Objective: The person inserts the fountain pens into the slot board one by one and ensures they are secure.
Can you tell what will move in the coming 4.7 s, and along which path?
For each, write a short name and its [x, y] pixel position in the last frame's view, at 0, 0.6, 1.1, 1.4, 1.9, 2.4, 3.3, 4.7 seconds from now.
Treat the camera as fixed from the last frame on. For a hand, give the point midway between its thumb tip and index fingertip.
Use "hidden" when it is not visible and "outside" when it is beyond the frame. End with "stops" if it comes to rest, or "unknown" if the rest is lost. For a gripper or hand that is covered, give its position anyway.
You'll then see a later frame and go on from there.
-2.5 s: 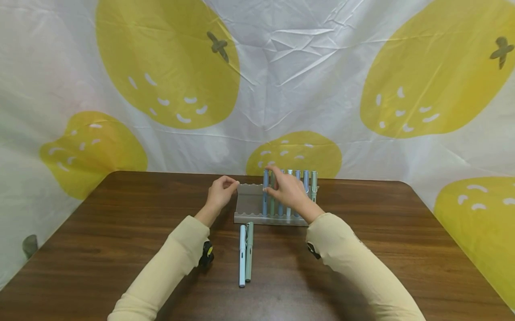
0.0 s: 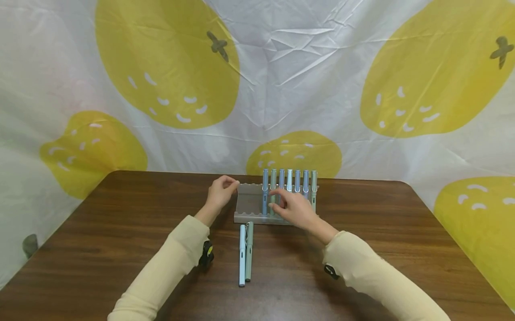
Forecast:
green fountain pen: [249, 252] [249, 252] [249, 252] [249, 253] [253, 254] [264, 257] [269, 251] [260, 210]
right hand: [271, 198] [263, 218] [253, 222] [251, 224] [252, 227] [257, 230] [261, 221] [262, 185]

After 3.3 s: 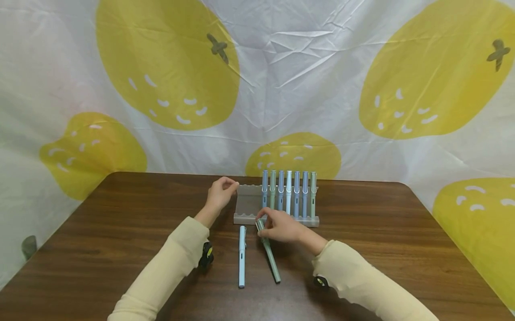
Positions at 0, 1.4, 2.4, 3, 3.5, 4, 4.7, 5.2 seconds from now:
green fountain pen: [269, 251] [260, 211] [261, 191] [258, 195] stops
right hand: [260, 222] [262, 186] [265, 171] [262, 176] stops

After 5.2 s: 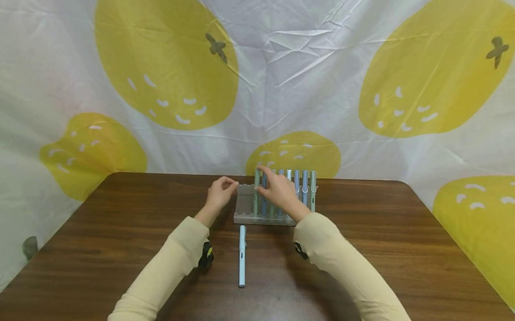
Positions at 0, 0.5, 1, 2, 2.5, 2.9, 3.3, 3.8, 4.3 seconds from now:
pale blue fountain pen: [242, 256] [242, 256] [242, 256] [242, 256] [242, 256] [242, 256] [242, 256] [245, 259] [268, 260]
right hand: [259, 176] [259, 176] [259, 179] [256, 211] [252, 221] [248, 224] [247, 226] [250, 229] [264, 229]

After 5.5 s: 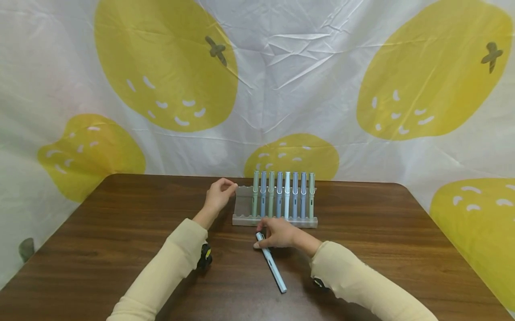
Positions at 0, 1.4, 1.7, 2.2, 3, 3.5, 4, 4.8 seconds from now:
pale blue fountain pen: [271, 262] [269, 258] [268, 255] [261, 236] [254, 203] [251, 191] [248, 195] [247, 196]
right hand: [260, 235] [257, 229] [258, 224] [257, 206] [256, 178] [255, 170] [251, 176] [251, 177]

